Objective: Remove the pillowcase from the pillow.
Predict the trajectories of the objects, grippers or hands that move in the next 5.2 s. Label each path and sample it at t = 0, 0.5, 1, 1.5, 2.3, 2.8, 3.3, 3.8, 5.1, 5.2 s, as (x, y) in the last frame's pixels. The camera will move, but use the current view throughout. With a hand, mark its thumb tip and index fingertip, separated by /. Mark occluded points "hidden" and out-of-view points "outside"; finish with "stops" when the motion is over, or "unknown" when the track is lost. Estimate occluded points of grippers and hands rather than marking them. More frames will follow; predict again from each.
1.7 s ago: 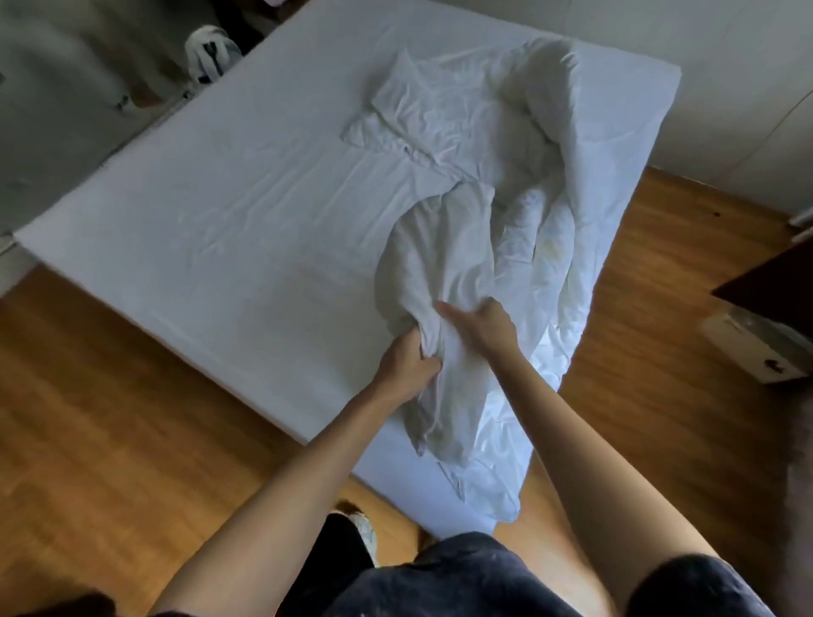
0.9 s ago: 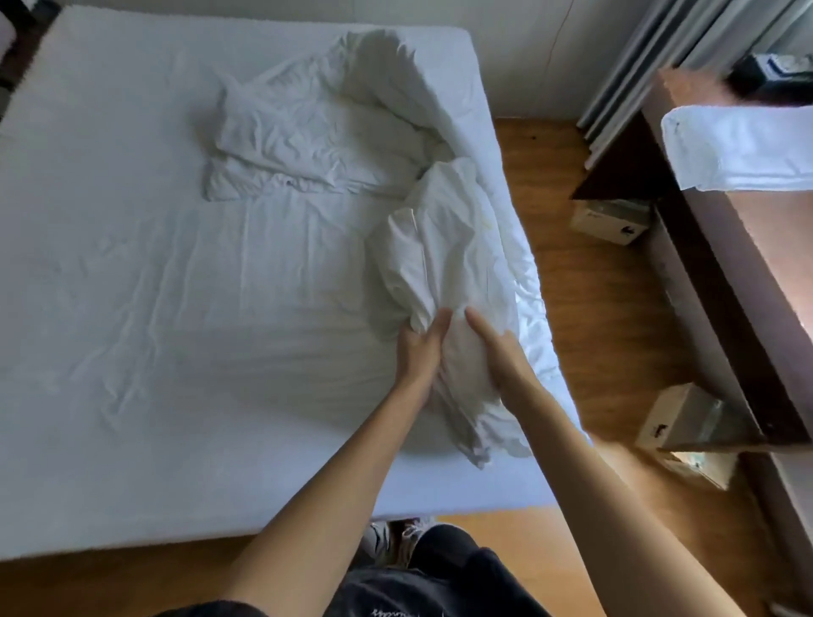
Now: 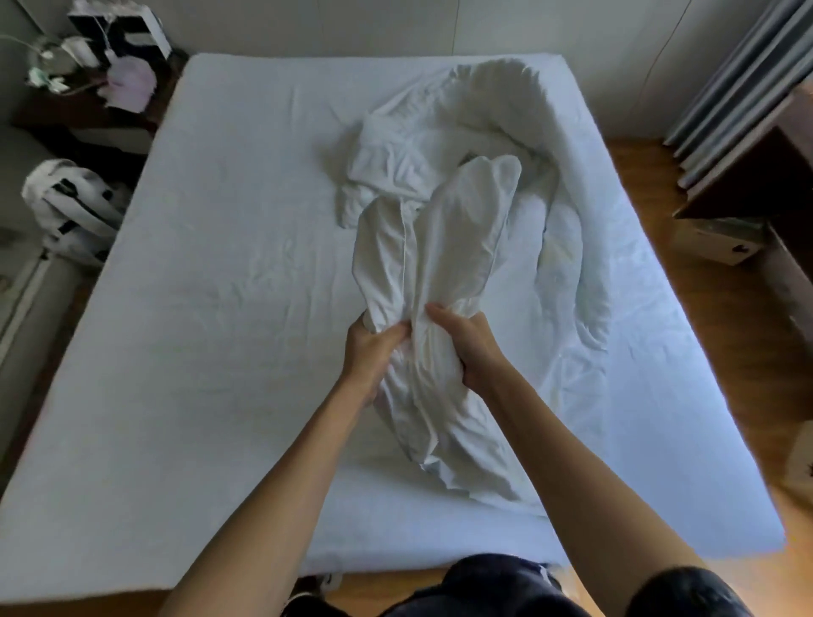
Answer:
white quilted duvet: (508, 254) (267, 300) (40, 326) outside (13, 391) outside outside (113, 375) (95, 340) (103, 363)
left hand: (414, 322)/(406, 314) (147, 396)/(146, 398) outside outside outside outside outside (94, 423)/(106, 418) outside outside
right hand: (426, 312)/(426, 308) (145, 393)/(175, 390) outside outside outside outside outside/(87, 434) (97, 436)/(121, 437) (230, 325)/(260, 325) (230, 350)/(259, 350)

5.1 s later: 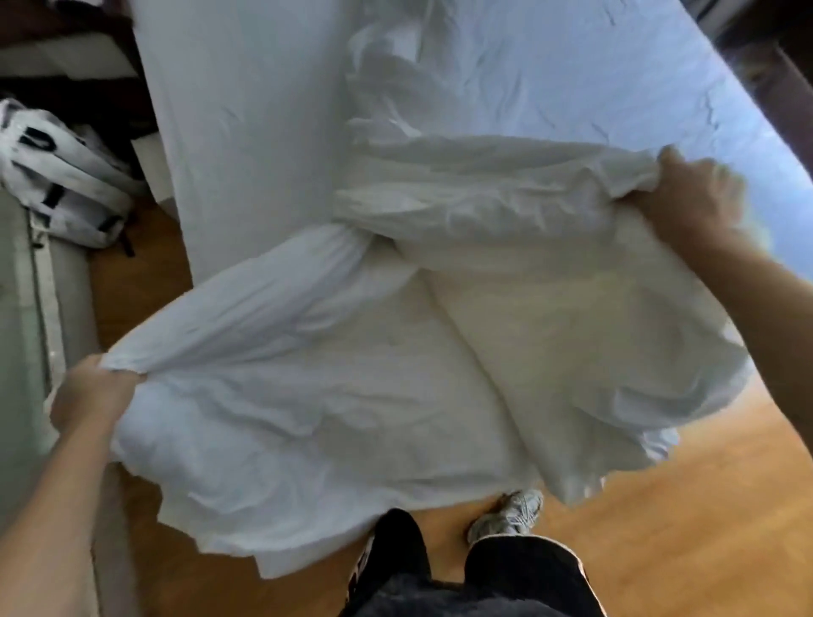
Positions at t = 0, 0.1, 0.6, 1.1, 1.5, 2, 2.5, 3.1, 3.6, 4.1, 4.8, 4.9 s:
white quilted duvet: (406, 261) (415, 287) (491, 270) (448, 236) (399, 227) (398, 234) (479, 211) (509, 203) (497, 210) (495, 219) (475, 170) (476, 185)
left hand: (137, 376)/(112, 384) (201, 410)/(155, 386) (459, 329)/(432, 316) (401, 255)/(382, 256) (389, 273)/(349, 291) (380, 269)/(343, 283) (395, 290)/(378, 296) (491, 222)/(450, 214) (474, 234)/(466, 240) (479, 250)/(468, 245) (333, 190)/(283, 183) (401, 193)/(365, 184)
right hand: (630, 184)/(670, 174) (597, 223)/(629, 214) (622, 264)/(640, 266) (472, 226)/(470, 191) (373, 253)/(381, 211) (360, 239)/(364, 228) (521, 178)/(540, 182) (505, 186)/(513, 138) (467, 205)/(485, 181) (500, 189)/(504, 182) (616, 131)/(644, 118) (580, 166)/(604, 148)

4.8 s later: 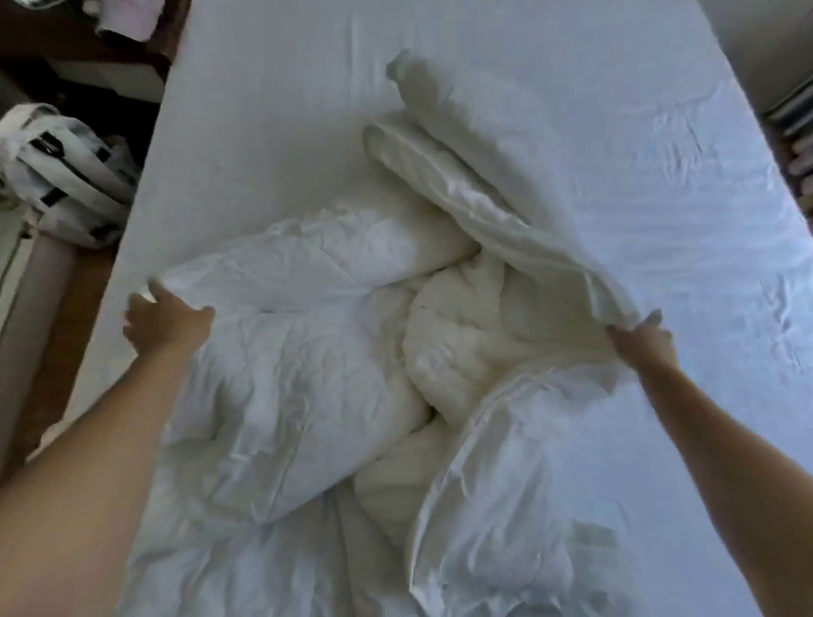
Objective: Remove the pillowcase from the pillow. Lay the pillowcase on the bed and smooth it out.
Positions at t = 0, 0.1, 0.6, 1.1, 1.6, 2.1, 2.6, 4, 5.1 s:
white quilted duvet: (394, 331) (391, 344) (370, 365) (384, 401) (401, 465) (465, 470) (563, 491) (582, 471) (636, 472)
left hand: (207, 308)/(145, 287) (292, 332)/(255, 308) (481, 552)/(461, 539) outside/(627, 589) outside outside outside outside outside
right hand: (608, 330)/(654, 322) (546, 360)/(588, 343) outside/(561, 577) outside outside outside outside outside outside

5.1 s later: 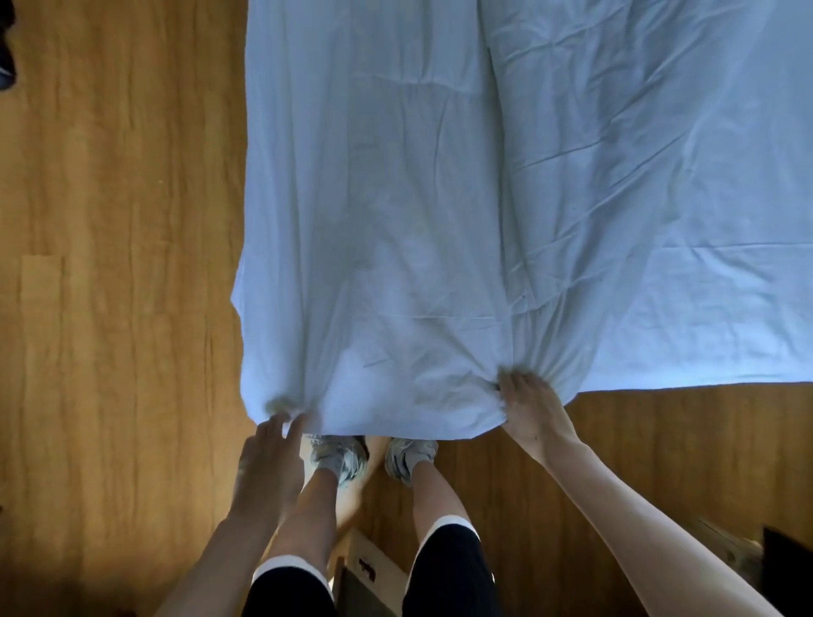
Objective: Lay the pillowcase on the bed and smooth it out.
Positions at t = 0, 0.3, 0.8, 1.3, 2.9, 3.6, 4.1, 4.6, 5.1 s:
white quilted duvet: (451, 165) (453, 76) outside outside outside outside outside outside outside
left hand: (277, 480)/(298, 426) (293, 544)/(310, 486) (435, 439)/(449, 393) outside outside outside outside outside outside
right hand: (504, 421)/(505, 382) (485, 443)/(501, 406) (654, 443)/(637, 414) outside outside outside outside outside outside

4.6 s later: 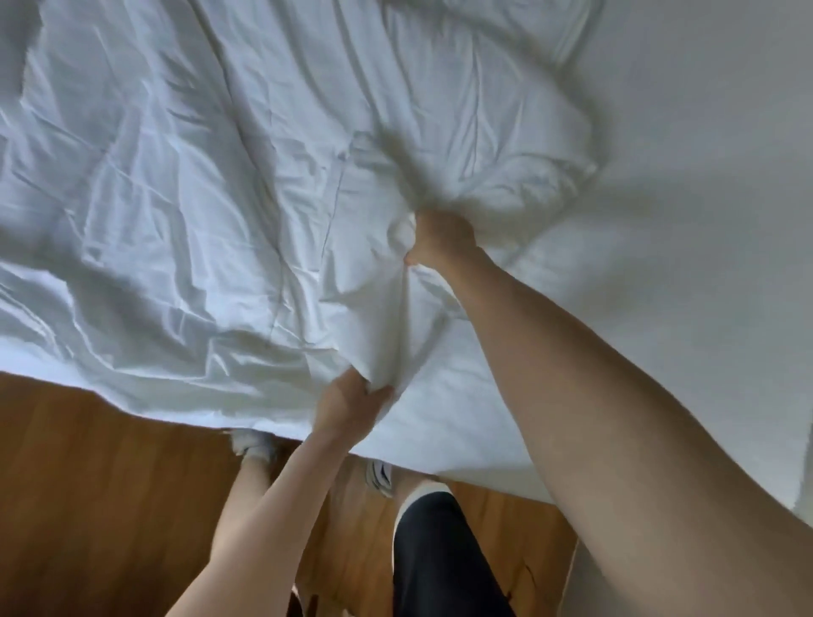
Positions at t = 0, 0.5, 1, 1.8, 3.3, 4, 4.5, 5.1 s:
white quilted duvet: (267, 178) (174, 63) (342, 71) (691, 385) (287, 23) stops
left hand: (391, 384)/(374, 386) (356, 489)/(355, 492) (537, 509)/(530, 521) outside/(787, 587) outside outside outside outside
right hand: (406, 258)/(420, 221) (535, 444)/(556, 402) (742, 431)/(768, 395) outside outside outside outside outside

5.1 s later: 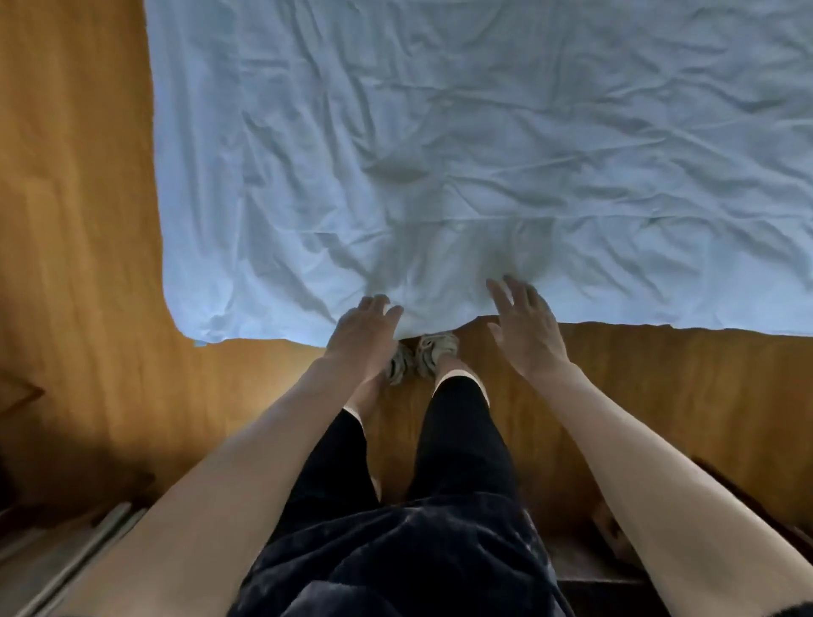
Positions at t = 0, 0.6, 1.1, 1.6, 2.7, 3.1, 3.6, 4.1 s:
white quilted duvet: (483, 153) (458, 176) outside stops
left hand: (390, 334)/(398, 299) (391, 314)/(406, 295) (383, 351)/(384, 329) (107, 399)/(121, 366) outside outside unknown
right hand: (493, 322)/(492, 278) (521, 313)/(495, 297) (501, 348)/(491, 332) (281, 350)/(286, 333) outside outside outside unknown

